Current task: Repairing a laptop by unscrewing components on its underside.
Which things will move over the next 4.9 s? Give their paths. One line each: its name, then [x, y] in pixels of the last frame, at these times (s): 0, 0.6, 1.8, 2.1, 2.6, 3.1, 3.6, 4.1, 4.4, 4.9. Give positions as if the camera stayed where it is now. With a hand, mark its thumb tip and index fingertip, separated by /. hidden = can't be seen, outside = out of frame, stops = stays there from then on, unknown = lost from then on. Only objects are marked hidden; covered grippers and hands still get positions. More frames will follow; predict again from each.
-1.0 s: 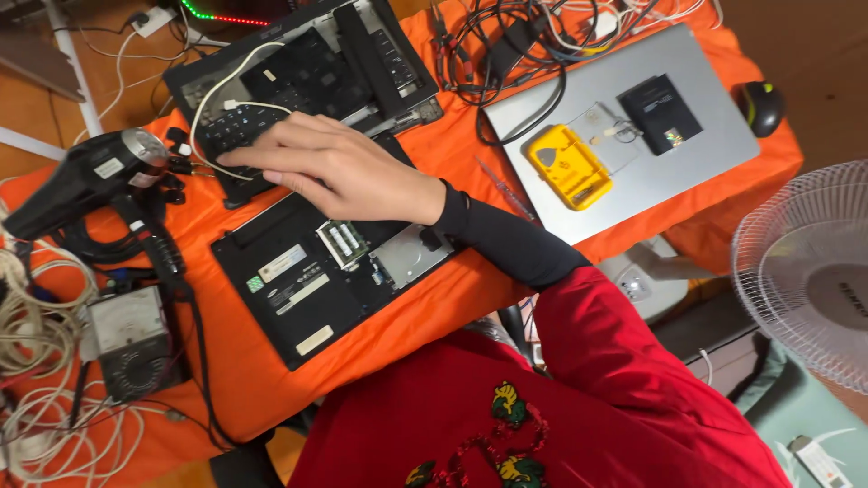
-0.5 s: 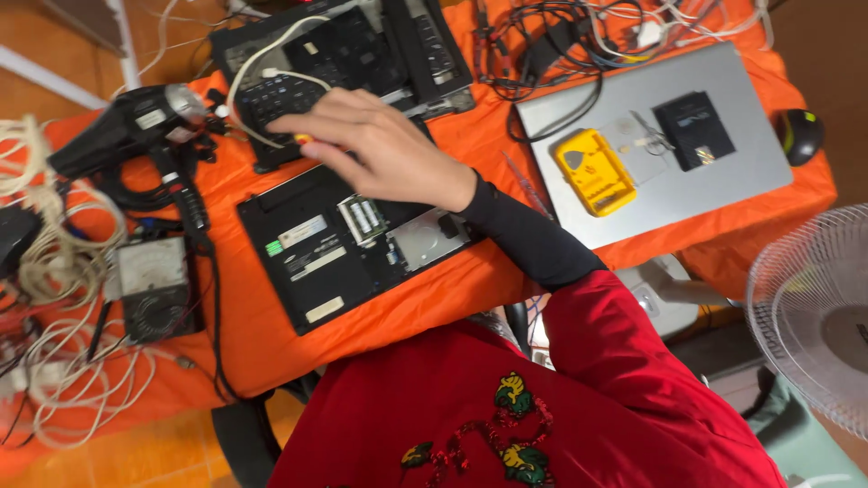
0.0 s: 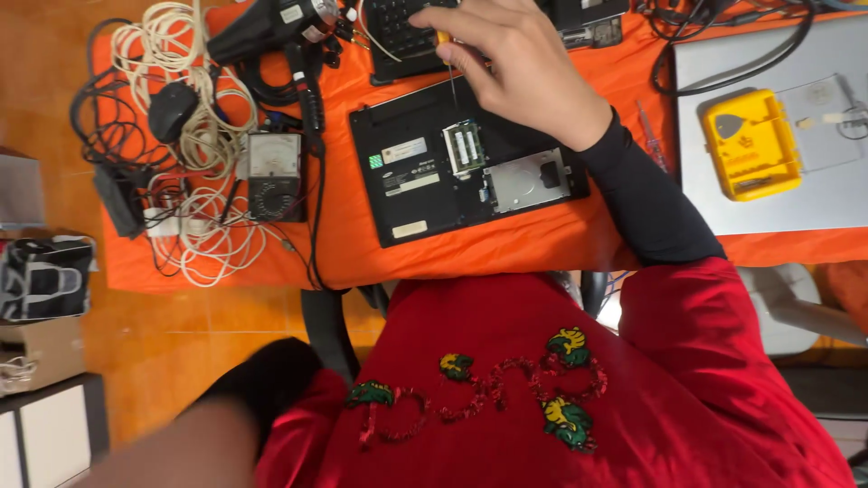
yellow-handled screwdriver: [448, 60] [460, 43] [455, 76] [454, 64] [446, 65] [440, 72] [445, 66] [450, 65] stops
left hand: [26, 233]/outside [391, 203]/[372, 182] [389, 147]/[356, 120] [375, 66]/[358, 39] [354, 71]/[353, 52] [355, 67]/[363, 53] [354, 64]/[368, 52] [355, 62]/[372, 53] stops
right hand: [450, 46]/[429, 28] [458, 36]/outside [451, 77]/[441, 56] [455, 62]/[432, 35] [448, 64]/[429, 38] [444, 70]/[426, 43] [444, 70]/[428, 27] [453, 64]/[432, 32] stops

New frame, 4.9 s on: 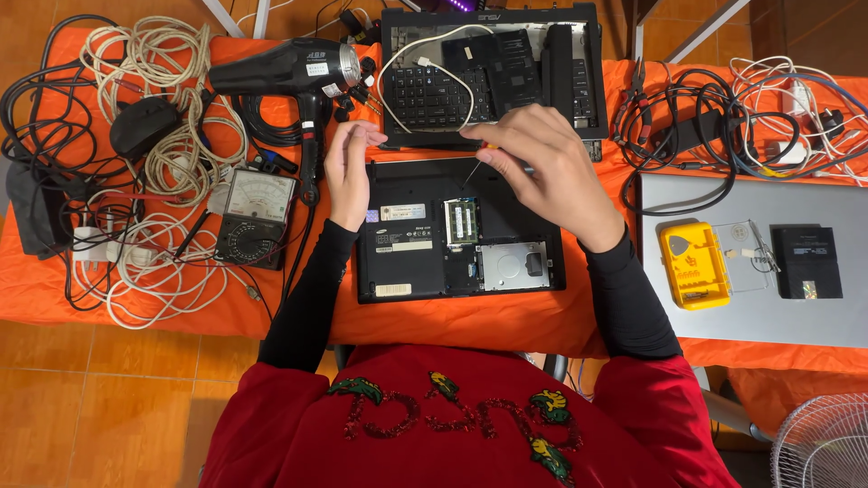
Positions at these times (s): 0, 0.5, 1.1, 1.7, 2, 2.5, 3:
yellow-handled screwdriver: [479, 160] [487, 153] [493, 146] [641, 182] [636, 213] [606, 221] [598, 200]
left hand: [359, 131]/[376, 131] [363, 130]/[379, 132] [375, 134]/[384, 134] [385, 130]/[389, 127] [386, 127]/[389, 123] [383, 129]/[387, 124] [378, 135]/[376, 123]
right hand: [479, 158]/[470, 133] [481, 154]/[479, 114] [499, 141]/[497, 104] [669, 195]/[686, 189] [642, 243]/[651, 253] [603, 244]/[606, 246] [572, 230]/[576, 216]

